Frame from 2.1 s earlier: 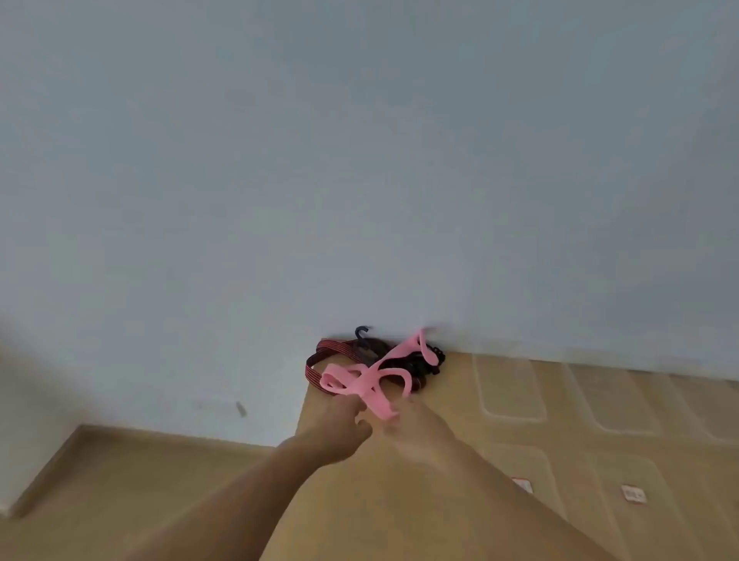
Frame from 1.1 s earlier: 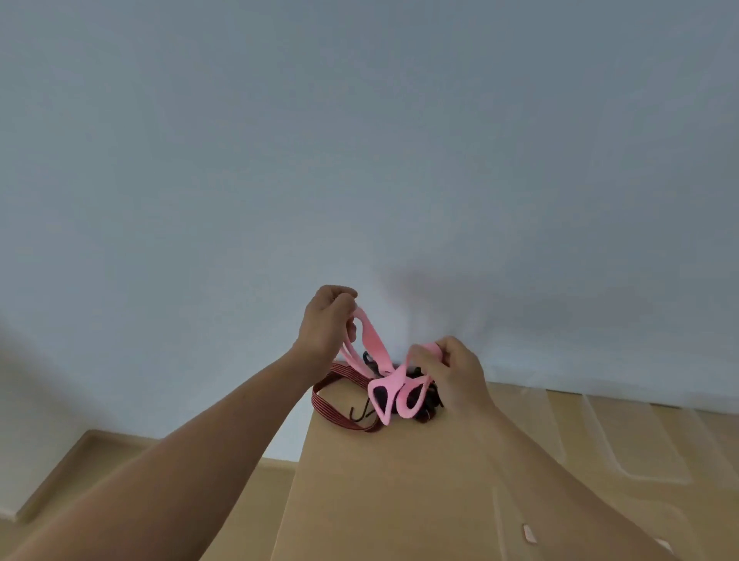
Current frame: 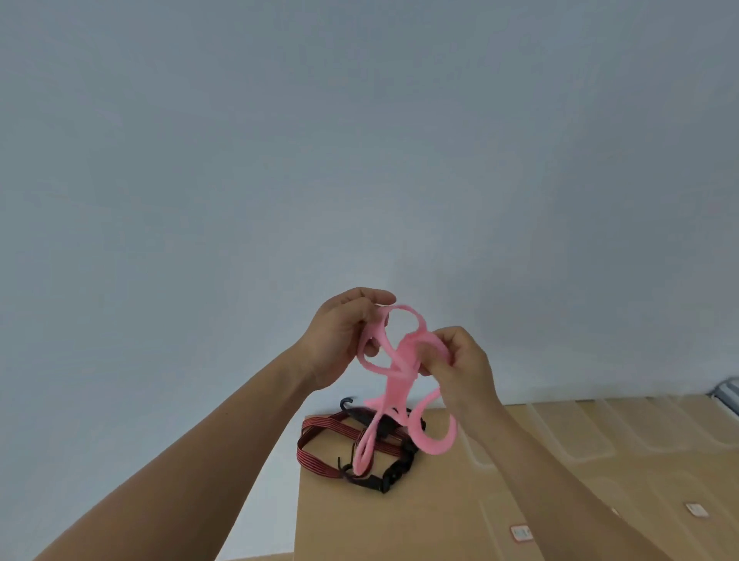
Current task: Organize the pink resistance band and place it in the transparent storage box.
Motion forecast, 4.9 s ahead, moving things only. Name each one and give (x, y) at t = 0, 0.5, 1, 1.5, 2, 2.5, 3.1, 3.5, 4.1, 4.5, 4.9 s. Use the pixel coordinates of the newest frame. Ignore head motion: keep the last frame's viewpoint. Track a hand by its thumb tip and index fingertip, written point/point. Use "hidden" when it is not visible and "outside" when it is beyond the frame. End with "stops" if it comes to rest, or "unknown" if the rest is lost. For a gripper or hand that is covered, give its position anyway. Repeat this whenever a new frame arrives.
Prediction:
pink resistance band: (402, 376) (404, 385) (489, 457) (560, 546) (541, 550) (542, 548) (545, 550) (544, 555) (543, 560) (540, 546) (540, 546)
black strap with hooks: (393, 451) (393, 451) (393, 451) (393, 451) (393, 451) (393, 451) (393, 451) (393, 451) (393, 451) (393, 451) (400, 428)
left hand: (377, 319)/(395, 307) (421, 396)/(433, 399) (486, 430)/(497, 448) (532, 510)/(550, 524) (512, 518)/(498, 511) (518, 518)/(499, 498) (531, 537)/(522, 531) outside/(533, 539) (523, 537)/(510, 509) (399, 457)/(392, 436) (359, 456)/(354, 436)
right hand: (414, 350)/(421, 347) (415, 331)/(416, 336) (502, 408)/(487, 419) (553, 514)/(546, 497) (534, 504)/(523, 493) (550, 497)/(540, 498) (555, 536)/(548, 527) (554, 546)/(554, 534) (544, 514)/(537, 502) (439, 462)/(436, 454) (402, 444)/(420, 445)

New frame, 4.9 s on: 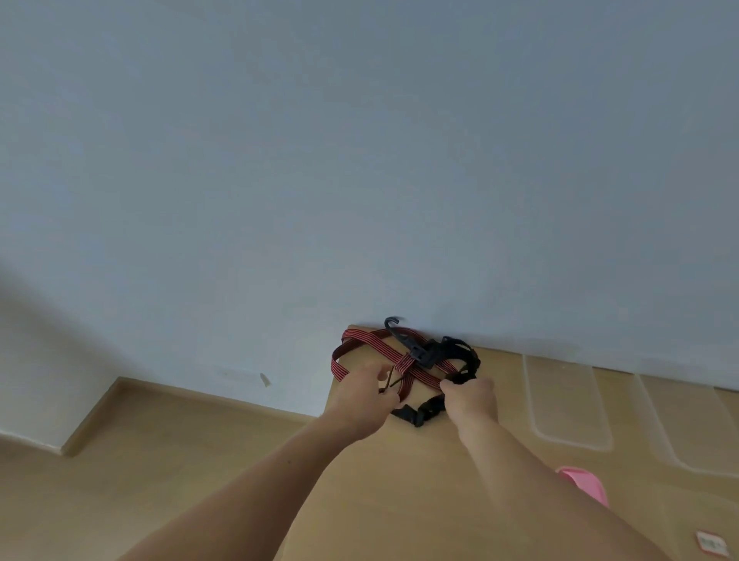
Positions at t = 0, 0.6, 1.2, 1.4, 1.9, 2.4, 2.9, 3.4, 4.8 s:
black strap with hooks: (448, 364) (471, 316) (486, 342) (504, 367) (487, 409) (470, 412) (525, 437) outside outside
red striped bungee strap: (372, 350) (372, 350) (372, 350) (407, 367) (402, 369) (404, 373) (517, 311) outside outside
left hand: (390, 387)/(390, 362) (455, 351)/(458, 342) (455, 357)/(462, 348) (416, 371)/(406, 314) (401, 402)/(391, 323) (383, 381)/(382, 373) (549, 309)/(541, 305) outside outside
right hand: (447, 382)/(470, 387) (469, 300)/(478, 280) (477, 313)/(481, 319) (510, 329)/(511, 333) (491, 366)/(490, 371) (466, 366)/(465, 377) (521, 384)/(508, 360) outside outside

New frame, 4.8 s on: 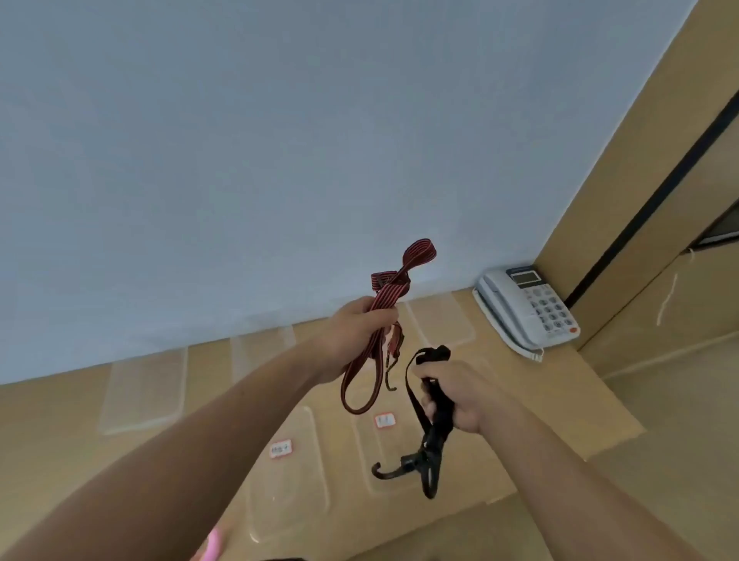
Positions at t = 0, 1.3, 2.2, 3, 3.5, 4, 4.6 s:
black strap with hooks: (436, 422) (380, 424) stops
red striped bungee strap: (381, 318) (542, 378) (529, 375) (550, 415) hidden hidden hidden
left hand: (397, 315)/(393, 319) (524, 388)/(516, 372) (463, 414)/(478, 383) (277, 545)/(251, 483) unknown
right hand: (413, 379)/(418, 383) (507, 353)/(502, 344) (501, 373)/(504, 353) (328, 463)/(325, 411) unknown

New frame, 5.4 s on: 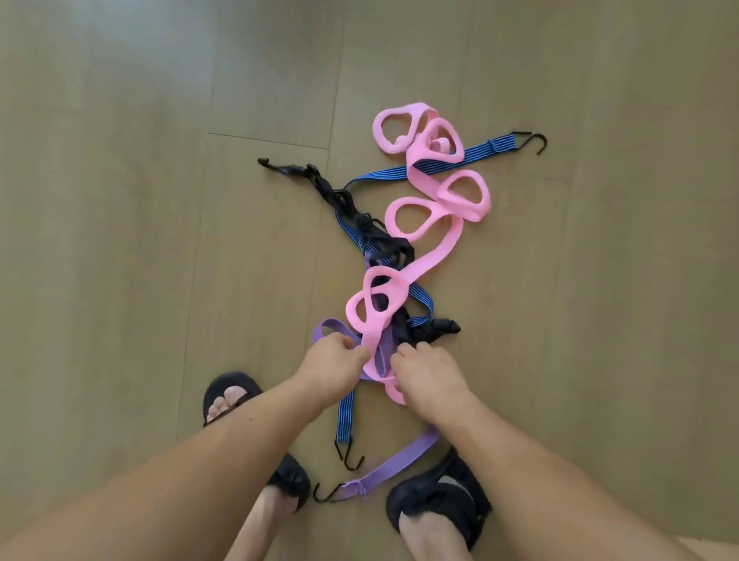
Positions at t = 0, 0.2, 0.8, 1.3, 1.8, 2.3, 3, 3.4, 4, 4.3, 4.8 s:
pink resistance band: (372, 341) (375, 336) (350, 256) (492, 99) hidden hidden hidden hidden hidden hidden hidden
pink resistance band: (427, 257) (427, 257) (408, 265) outside hidden hidden hidden hidden hidden hidden hidden
left hand: (360, 351)/(353, 363) (372, 324)/(380, 345) (338, 253)/(348, 231) (513, 133)/(536, 35) unknown
right hand: (398, 371)/(397, 364) (375, 345)/(383, 351) (416, 253)/(415, 258) (651, 126)/(689, 133) unknown

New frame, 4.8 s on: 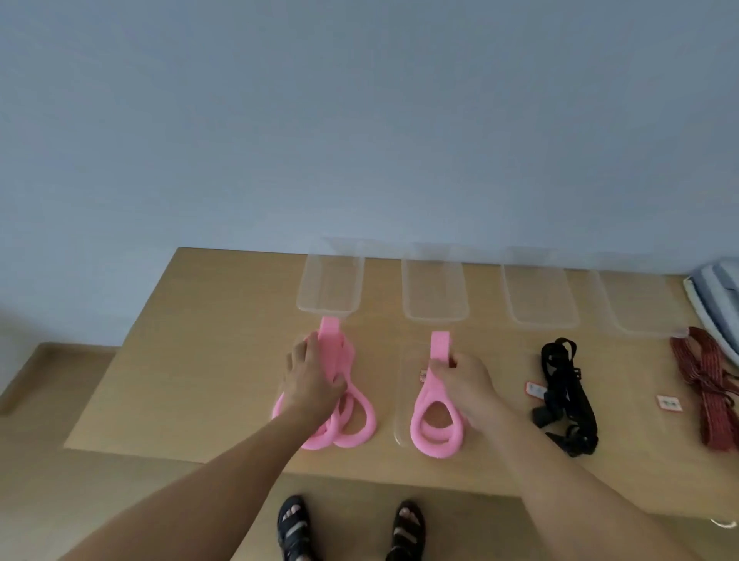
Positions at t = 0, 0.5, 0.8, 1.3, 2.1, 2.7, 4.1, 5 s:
pink resistance band: (331, 370) (330, 376) (309, 400) stops
pink resistance band: (436, 399) (444, 400) (437, 426) stops
left hand: (339, 380)/(314, 336) (326, 383)/(305, 335) (275, 374)/(251, 333) outside outside outside outside outside
right hand: (438, 365)/(433, 373) (444, 372)/(459, 365) (349, 354)/(361, 327) outside outside outside outside outside

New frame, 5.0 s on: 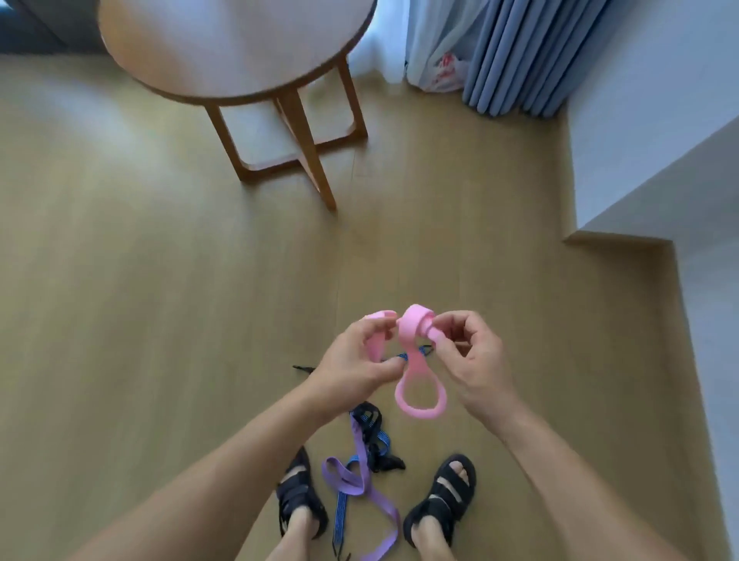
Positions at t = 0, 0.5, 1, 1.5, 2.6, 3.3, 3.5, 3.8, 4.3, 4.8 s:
pink resistance band: (376, 333) outside hidden hidden hidden hidden hidden hidden hidden hidden

